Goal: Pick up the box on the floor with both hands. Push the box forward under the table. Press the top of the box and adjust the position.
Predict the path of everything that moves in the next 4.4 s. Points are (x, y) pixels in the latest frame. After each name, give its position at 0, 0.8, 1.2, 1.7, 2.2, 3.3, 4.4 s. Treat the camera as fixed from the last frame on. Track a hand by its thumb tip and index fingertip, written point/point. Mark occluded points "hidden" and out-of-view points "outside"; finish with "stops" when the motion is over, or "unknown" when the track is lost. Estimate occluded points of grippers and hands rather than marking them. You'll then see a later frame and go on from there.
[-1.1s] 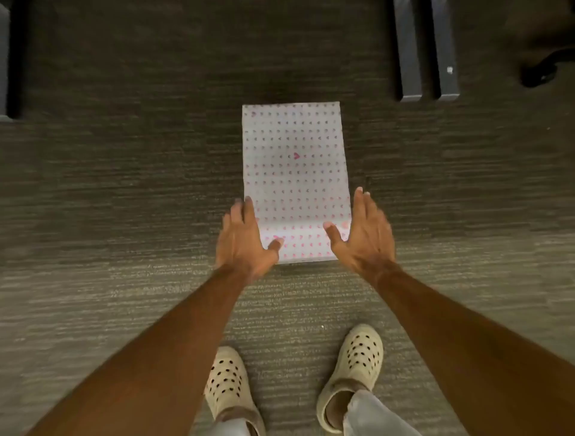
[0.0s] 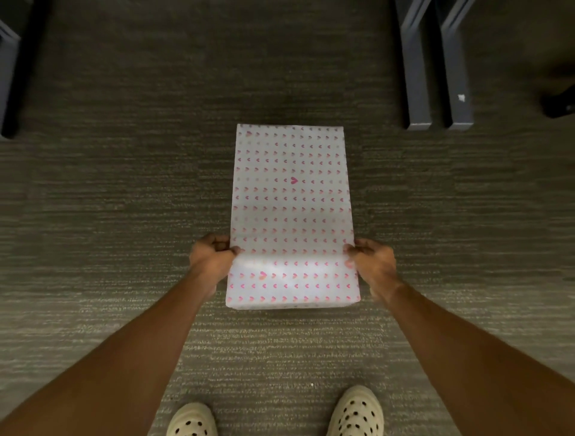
white box with pink heart pattern: (292, 214) (335, 143) (340, 110) (347, 78) (341, 75) (340, 70) (340, 70)
left hand: (238, 248)/(232, 240) (270, 149)/(271, 148) (284, 114)/(283, 111) (295, 80)/(296, 80) (292, 79)/(293, 77) (343, 56)/outside (333, 75)/(308, 24)
right hand: (345, 248)/(347, 243) (397, 161)/(395, 160) (394, 117)/(392, 120) (393, 80)/(393, 81) (384, 75)/(386, 77) (356, 58)/(390, 2) (366, 63)/(399, 15)

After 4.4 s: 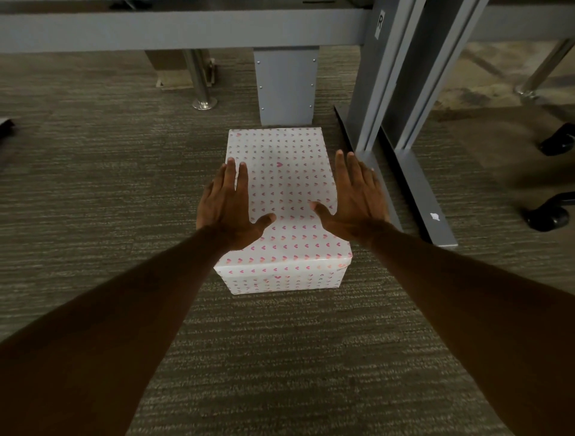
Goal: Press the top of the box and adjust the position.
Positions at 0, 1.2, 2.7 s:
white box with pink heart pattern: (283, 209) (291, 205) (332, 188)
left hand: (275, 216)/(241, 164) (232, 213)/(235, 209) (281, 194)/(280, 190)
right hand: (313, 201)/(342, 154) (343, 204)/(343, 206) (379, 184)/(384, 183)

